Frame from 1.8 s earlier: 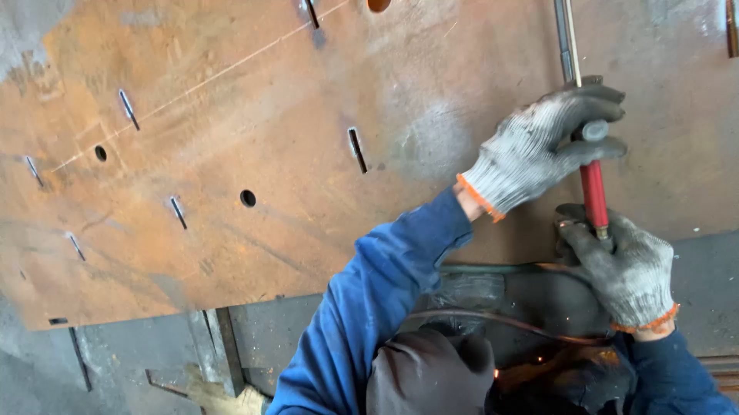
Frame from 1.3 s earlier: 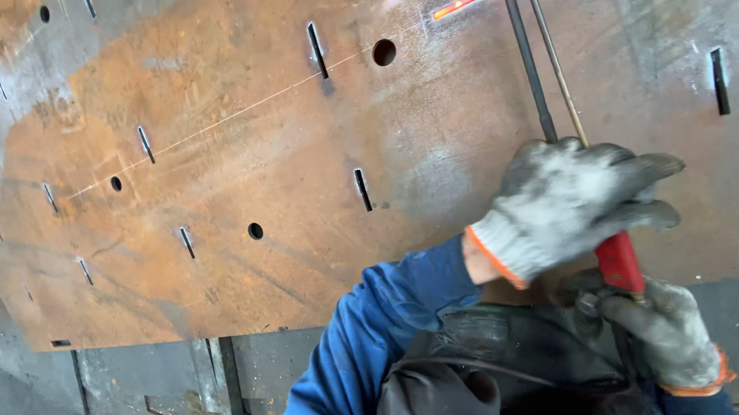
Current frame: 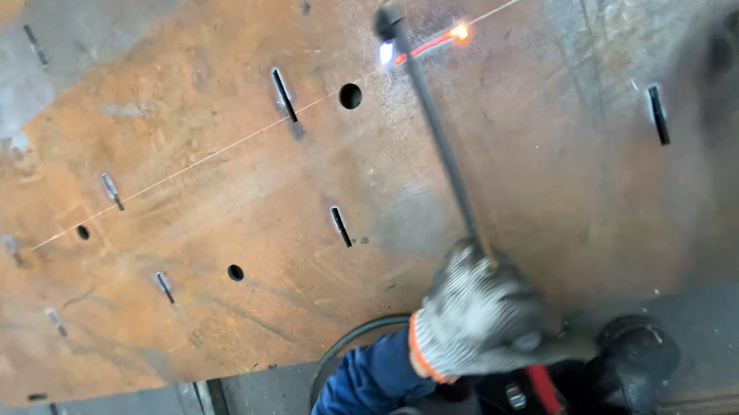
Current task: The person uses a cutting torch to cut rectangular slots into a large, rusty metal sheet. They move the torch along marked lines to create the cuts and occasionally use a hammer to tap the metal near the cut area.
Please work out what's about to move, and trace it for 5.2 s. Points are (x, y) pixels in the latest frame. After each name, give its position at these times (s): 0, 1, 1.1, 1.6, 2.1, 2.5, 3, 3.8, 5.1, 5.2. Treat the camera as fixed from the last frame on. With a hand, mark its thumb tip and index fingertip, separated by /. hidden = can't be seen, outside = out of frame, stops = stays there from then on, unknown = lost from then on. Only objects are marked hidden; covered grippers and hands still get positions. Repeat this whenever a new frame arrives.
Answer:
cutting torch with red handle: (476, 236) (462, 258) (458, 257) (447, 252) (439, 244) (438, 245) (432, 260) (286, 392) (189, 320) (187, 303)
metal chipping hammer: hidden hidden outside (475, 57) (528, 33) (513, 54) (530, 25) (501, 58) hidden hidden
left hand: (572, 358)/(532, 334) (571, 373)/(559, 341) (562, 372)/(564, 344) (546, 363)/(544, 331) (538, 349)/(539, 321) (539, 354)/(531, 325) (554, 382)/(539, 342) outside (283, 335)/(242, 338) (284, 322)/(240, 325)

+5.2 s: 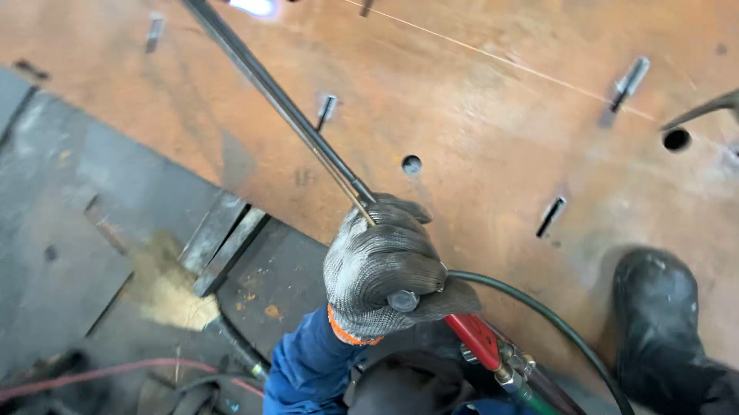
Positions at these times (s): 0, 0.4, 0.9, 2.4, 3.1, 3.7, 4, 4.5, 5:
cutting torch with red handle: (356, 194) (347, 235) (476, 166) hidden (295, 248) (283, 224) (258, 173) (250, 148) (276, 115)
metal chipping hammer: hidden hidden hidden (498, 82) (380, 183) (380, 183) (380, 183) hidden hidden
left hand: (461, 307)/(425, 278) (519, 315)/(489, 306) (607, 252)/(577, 230) unknown

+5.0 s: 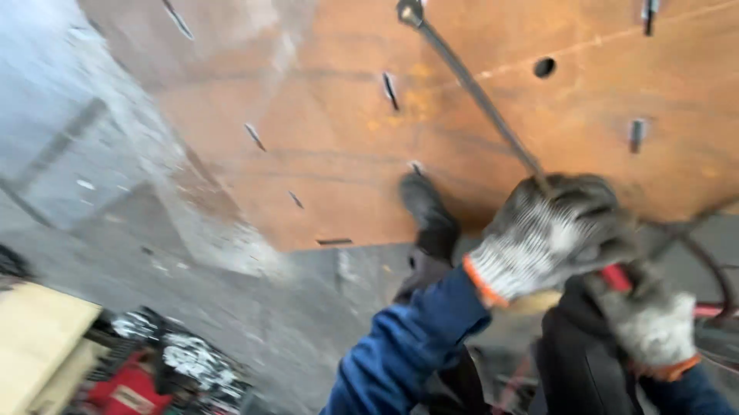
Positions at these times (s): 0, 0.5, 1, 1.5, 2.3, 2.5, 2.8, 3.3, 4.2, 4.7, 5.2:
cutting torch with red handle: (531, 167) (501, 85) (510, 45) (553, 59) (573, 14) outside outside outside outside stops
left hand: (612, 258)/(622, 222) (607, 176)/(610, 149) (560, 136)/(585, 91) (572, 198)/(614, 155) (586, 125)/(620, 82) (568, 70)/(589, 43) (556, 43)/(574, 4) (556, 27)/outside (562, 18)/outside stops
right hand: (593, 274)/(615, 267) (544, 219)/(556, 200) (519, 173)/(534, 163) (551, 200)/(551, 190) (562, 159)/(561, 156) (529, 136)/(539, 128) (520, 102)/(525, 106) (519, 93)/(524, 96) (522, 86)/(529, 88) stops

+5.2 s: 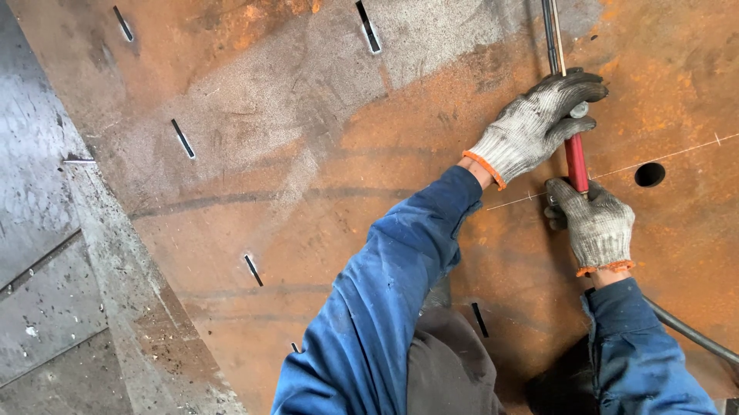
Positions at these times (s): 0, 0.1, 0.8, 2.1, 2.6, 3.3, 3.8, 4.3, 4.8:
cutting torch with red handle: (557, 69) (555, 69) (553, 70) (540, 45) (534, 65) (540, 80) stops
left hand: (589, 125)/(604, 89) (589, 125)/(602, 89) (588, 126)/(600, 92) (565, 114)/(578, 81) (559, 129)/(572, 101) (576, 139)/(584, 107) stops
right hand: (553, 186)/(556, 186) (553, 185)/(556, 187) (553, 187)/(556, 187) (533, 180)/(542, 177) (539, 206)/(536, 194) (545, 199)/(546, 200) stops

